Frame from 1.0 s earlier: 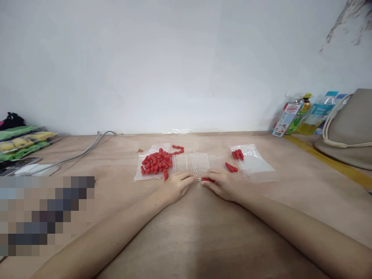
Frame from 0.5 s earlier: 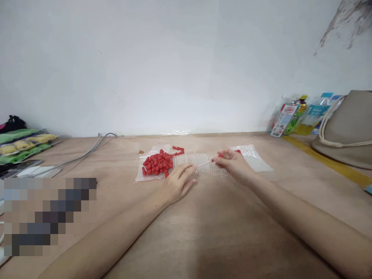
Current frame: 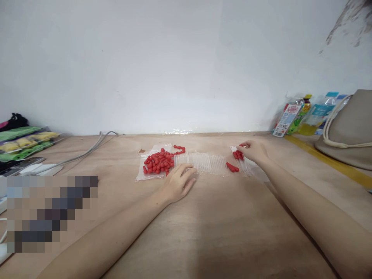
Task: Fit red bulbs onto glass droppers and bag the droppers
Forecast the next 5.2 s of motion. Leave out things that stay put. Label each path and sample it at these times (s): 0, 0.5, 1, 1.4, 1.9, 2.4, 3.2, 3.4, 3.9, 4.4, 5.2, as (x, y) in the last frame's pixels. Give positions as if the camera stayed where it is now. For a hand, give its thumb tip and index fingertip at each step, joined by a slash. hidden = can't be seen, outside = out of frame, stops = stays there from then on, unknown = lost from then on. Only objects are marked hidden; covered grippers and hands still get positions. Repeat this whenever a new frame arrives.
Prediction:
red rubber bulb: (230, 167) (230, 167) (230, 166) (232, 166) (214, 172) (213, 175) (215, 180) (214, 181) (215, 176) (214, 182) (214, 175)
clear glass dropper tube: hidden hidden hidden (190, 161) (196, 172) (196, 173) (199, 179) (198, 179) (199, 176) (198, 181) (199, 175)
left hand: (193, 179)/(198, 171) (189, 172)/(188, 169) (189, 157)/(183, 155) (189, 154)/(184, 154) (188, 173)/(197, 167) (189, 176)/(200, 172) (191, 180)/(206, 175) (191, 180)/(206, 177) (192, 179)/(202, 175) (194, 183)/(205, 182) (194, 180)/(204, 176)
right hand: (238, 147)/(239, 147) (230, 162)/(232, 166) (230, 163)/(236, 171) (235, 159)/(238, 168) (215, 173)/(209, 171) (215, 176)/(208, 175) (213, 180)/(210, 180) (211, 183)/(209, 181) (211, 179)/(208, 177) (210, 183)/(207, 183) (207, 177)/(203, 176)

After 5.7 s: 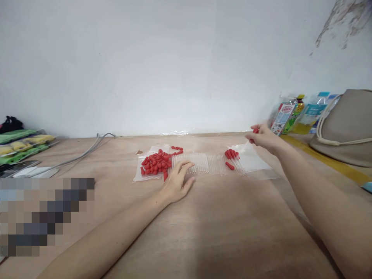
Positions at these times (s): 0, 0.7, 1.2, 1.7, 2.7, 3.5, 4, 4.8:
red rubber bulb: (256, 131) (239, 152) stops
red rubber bulb: (230, 166) (227, 165) (232, 162) (234, 159) (211, 176) (211, 179) (210, 182) (211, 182)
left hand: (192, 179)/(196, 165) (190, 173)/(189, 170) (194, 148)/(188, 149) unknown
right hand: (243, 135)/(248, 128) (226, 162)/(230, 165) (228, 161)/(230, 164) (229, 159)/(232, 163) (210, 177)/(205, 176) (208, 182)/(204, 181) (206, 183)/(202, 182) (206, 185)/(204, 184)

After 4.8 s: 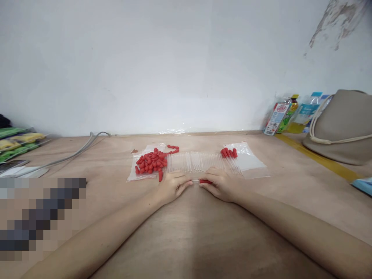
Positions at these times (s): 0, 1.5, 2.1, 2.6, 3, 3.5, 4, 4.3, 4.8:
red rubber bulb: (205, 181) (236, 145) hidden hidden hidden hidden hidden hidden hidden
clear glass dropper tube: (191, 181) (239, 158) hidden hidden hidden hidden hidden hidden hidden
red rubber bulb: (170, 146) (170, 146) (170, 146) (170, 146) (171, 144) (186, 173) (187, 177) (188, 181) (189, 186)
clear glass dropper tube: hidden hidden hidden (221, 164) (217, 166) (207, 171) (201, 177) (202, 182) (202, 185)
left hand: (191, 183)/(193, 183) (190, 183)/(194, 178) (188, 182)/(192, 179) (171, 148)/(170, 146) (172, 149)/(170, 147) (186, 175)/(189, 171) (189, 180)/(192, 176) (191, 182)/(194, 181) (193, 188)/(194, 187)
right hand: (202, 184)/(199, 183) (228, 147)/(229, 143) (226, 165)/(230, 166) (223, 159)/(228, 162) (219, 169)/(214, 164) (214, 175)/(207, 171) (207, 181)/(199, 178) (205, 183)/(198, 181) (205, 185)/(201, 187)

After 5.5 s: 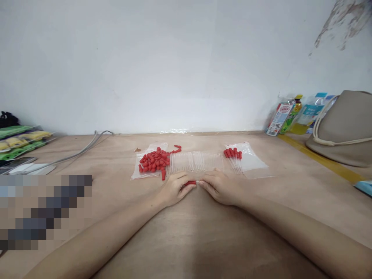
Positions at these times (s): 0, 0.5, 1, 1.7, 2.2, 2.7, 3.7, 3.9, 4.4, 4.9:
red rubber bulb: (191, 183) (224, 152) (222, 155) stops
clear glass dropper tube: (204, 183) (231, 163) hidden hidden hidden hidden hidden hidden hidden hidden
red rubber bulb: (178, 146) (178, 146) (178, 146) (179, 146) (181, 158) (188, 177) (189, 175) (189, 178) (189, 181) (189, 184)
clear glass dropper tube: hidden hidden (221, 166) (219, 164) (214, 162) (204, 178) (204, 178) (204, 181) (204, 181) (203, 184)
left hand: (194, 185)/(197, 183) (191, 183)/(195, 173) (189, 180)/(193, 175) (180, 151)/(179, 151) (184, 160)/(184, 156) (191, 181)/(189, 177) (190, 178)/(194, 175) (192, 179)/(194, 181) (193, 183)/(195, 184) (194, 186)/(196, 185)
right hand: (201, 184)/(201, 189) (227, 155)/(232, 163) (225, 160)/(228, 166) (222, 161)/(222, 163) (217, 164)/(215, 163) (210, 180)/(206, 180) (209, 182)/(205, 181) (207, 184)/(205, 184) (208, 181)/(203, 182) (203, 183)/(205, 189)

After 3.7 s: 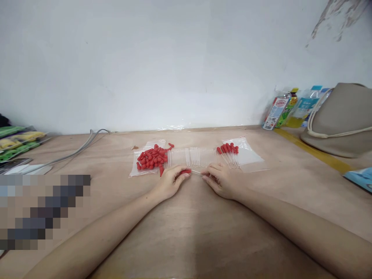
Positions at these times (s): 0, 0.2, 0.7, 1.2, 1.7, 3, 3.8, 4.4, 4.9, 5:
red rubber bulb: (186, 171) (186, 174) (187, 177) (187, 180) (206, 152) (220, 149) stops
clear glass dropper tube: (201, 174) (201, 176) (201, 177) (201, 179) (218, 160) (227, 161) hidden hidden hidden hidden
red rubber bulb: (171, 145) (171, 145) (171, 145) (171, 145) (171, 145) (173, 144) (184, 173) stops
clear glass dropper tube: hidden hidden hidden hidden hidden hidden (215, 158) (203, 168) (199, 174) (199, 174)
left hand: (188, 174)/(191, 171) (189, 175)/(192, 177) (191, 179)/(193, 180) (192, 182)/(194, 181) (191, 181)/(192, 172) (171, 146)/(173, 147) (189, 175)/(188, 174) stops
right hand: (206, 177)/(203, 177) (204, 179)/(202, 179) (205, 177)/(201, 178) (200, 179)/(202, 184) (216, 159)/(219, 166) (221, 154)/(227, 159) (217, 153)/(218, 154) (210, 173)/(204, 170) (207, 178)/(202, 176) (208, 177)/(203, 175)

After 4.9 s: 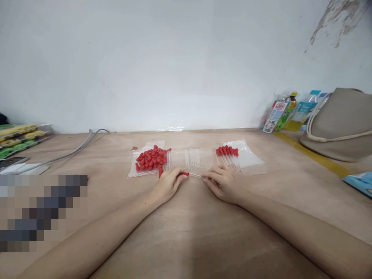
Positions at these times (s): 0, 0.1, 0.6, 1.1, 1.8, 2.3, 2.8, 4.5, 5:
red rubber bulb: (184, 174) (184, 174) (185, 175) (187, 182) (186, 184) (188, 180) (236, 154) stops
clear glass dropper tube: (199, 176) (199, 176) (199, 176) (202, 181) (200, 183) (203, 183) (241, 164) hidden hidden
red rubber bulb: (169, 150) (169, 150) (169, 150) (169, 150) (169, 150) (169, 150) (169, 150) (170, 137) (184, 172)
left hand: (185, 175)/(187, 175) (185, 175)/(187, 175) (186, 176)/(188, 175) (190, 184)/(193, 184) (191, 186)/(191, 184) (189, 183)/(190, 174) (188, 183)/(191, 174) (177, 141)/(174, 143) (187, 174)/(188, 172)
right hand: (207, 180)/(202, 178) (207, 179)/(202, 177) (206, 180)/(201, 178) (207, 181)/(201, 182) (201, 183)/(205, 190) (204, 181)/(208, 188) (231, 154)/(236, 161) (209, 172)/(203, 169) (206, 176)/(204, 176)

